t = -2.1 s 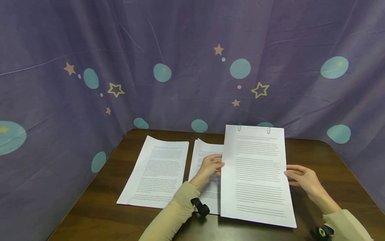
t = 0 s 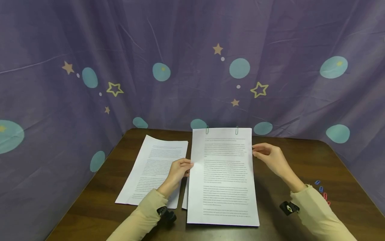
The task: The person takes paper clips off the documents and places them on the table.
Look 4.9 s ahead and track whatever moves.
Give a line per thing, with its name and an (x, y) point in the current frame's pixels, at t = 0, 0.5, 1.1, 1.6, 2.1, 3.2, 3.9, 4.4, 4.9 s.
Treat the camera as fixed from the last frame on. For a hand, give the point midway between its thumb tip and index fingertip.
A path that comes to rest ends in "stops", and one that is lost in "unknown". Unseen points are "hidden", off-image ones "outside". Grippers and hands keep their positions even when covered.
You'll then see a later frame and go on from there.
green paper clip: (236, 131) (238, 132) (239, 133) (241, 134) (242, 135) (256, 136) (270, 146) (284, 155) (296, 165)
right hand: (248, 150) (243, 135) (236, 129) (237, 131) (238, 131) (254, 131) (270, 141) (283, 151) (297, 161)

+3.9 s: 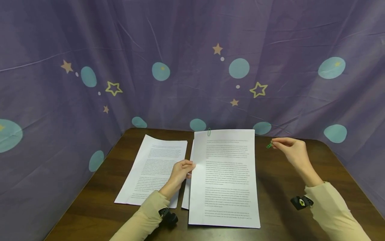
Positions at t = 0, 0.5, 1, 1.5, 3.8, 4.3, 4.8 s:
green paper clip: (269, 145) (283, 155) (295, 164) (308, 176) hidden (331, 211) (331, 211)
right hand: (269, 141) (282, 151) (296, 161) (309, 174) unknown

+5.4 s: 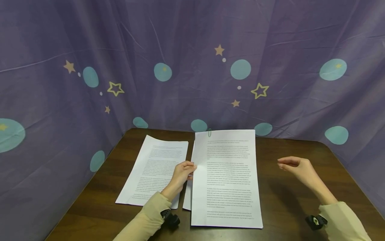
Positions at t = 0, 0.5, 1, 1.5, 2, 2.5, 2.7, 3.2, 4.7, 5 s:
green paper clip: (209, 133) (210, 133) (211, 134) (212, 134) (213, 134) (214, 134) (214, 135) (216, 137) (230, 138) (235, 140)
right hand: (274, 163) (250, 149) (230, 140) (219, 135) (213, 132) (211, 132) (211, 132) (213, 132) (228, 134) (232, 136)

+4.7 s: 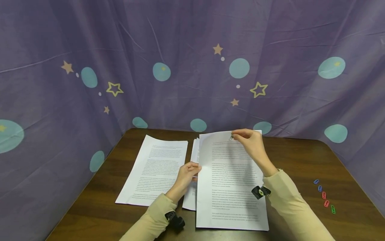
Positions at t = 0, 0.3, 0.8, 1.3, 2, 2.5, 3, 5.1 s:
green paper clip: (231, 137) (235, 139) (244, 142) (255, 148) (275, 159) (292, 169) (313, 184) (337, 218)
right hand: (228, 133) (233, 135) (241, 138) (255, 145) (273, 155) (291, 165) (313, 182) (331, 205)

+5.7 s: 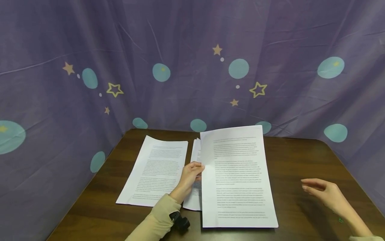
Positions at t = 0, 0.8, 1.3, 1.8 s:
stack of printed white pages: (236, 175) (259, 175) (279, 174) hidden
left hand: (200, 167) (220, 164) (240, 164) unknown
right hand: (299, 185) (289, 182) (310, 182) unknown

